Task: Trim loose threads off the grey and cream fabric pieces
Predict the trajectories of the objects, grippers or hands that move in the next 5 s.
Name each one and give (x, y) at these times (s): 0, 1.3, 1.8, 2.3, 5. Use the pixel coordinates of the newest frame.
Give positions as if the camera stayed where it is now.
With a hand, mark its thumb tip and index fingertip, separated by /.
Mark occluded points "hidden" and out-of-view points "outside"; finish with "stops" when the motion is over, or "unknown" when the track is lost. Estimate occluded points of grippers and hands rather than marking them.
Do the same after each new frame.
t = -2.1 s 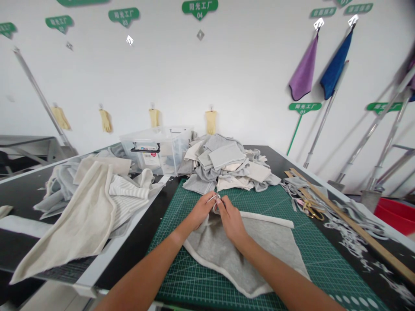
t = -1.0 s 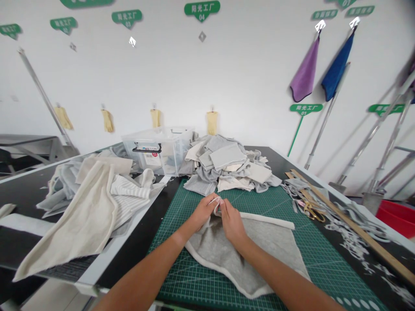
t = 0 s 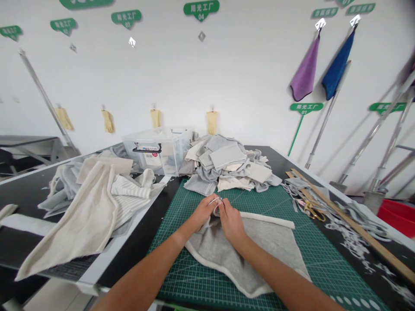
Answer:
grey fabric piece with white edges: (245, 255) (244, 254) (242, 253) (242, 251) (229, 245)
small blue thread snips: hidden (225, 202) (226, 202) (231, 197) (221, 184)
left hand: (220, 200)/(218, 207) (219, 198)/(217, 206) (218, 198)/(219, 202) (217, 203)/(217, 204) (213, 191)/(212, 192)
right hand: (221, 202)/(220, 209) (222, 200)/(221, 209) (218, 199)/(220, 205) (224, 196)/(225, 201) (216, 187)/(214, 185)

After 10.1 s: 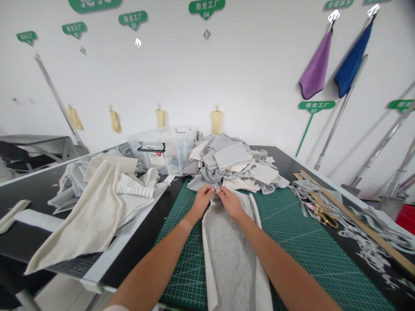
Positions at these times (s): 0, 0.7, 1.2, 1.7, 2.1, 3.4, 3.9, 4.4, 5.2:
grey fabric piece with white edges: (233, 251) (233, 251) (233, 251) (234, 251) (234, 252) (282, 211) (293, 244) (260, 239) (259, 238)
left hand: (214, 189)/(215, 191) (214, 190)/(216, 192) (216, 191)/(217, 193) (216, 189)/(217, 191) (216, 189)/(216, 189) (209, 208)/(217, 206) (199, 182)/(203, 199) (213, 206)/(215, 203) (212, 196)/(213, 200)

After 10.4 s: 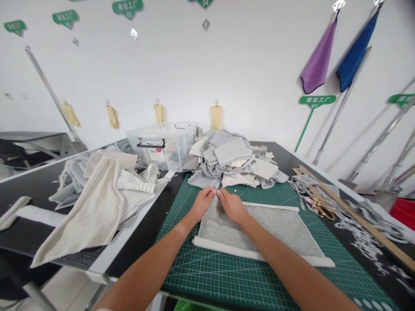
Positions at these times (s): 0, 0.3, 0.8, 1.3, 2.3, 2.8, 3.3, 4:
left hand: (216, 191)/(216, 196) (215, 190)/(215, 195) (215, 189)/(216, 193) (214, 189)/(215, 194) (217, 191)/(217, 194) (214, 191)/(216, 194) (213, 193)/(215, 195) (206, 193)/(208, 194)
right hand: (219, 193)/(220, 197) (218, 194)/(219, 196) (218, 193)/(219, 195) (218, 194)/(218, 196) (225, 186)/(223, 195) (241, 181)/(240, 190) (293, 201)/(298, 202) (291, 212)/(291, 212)

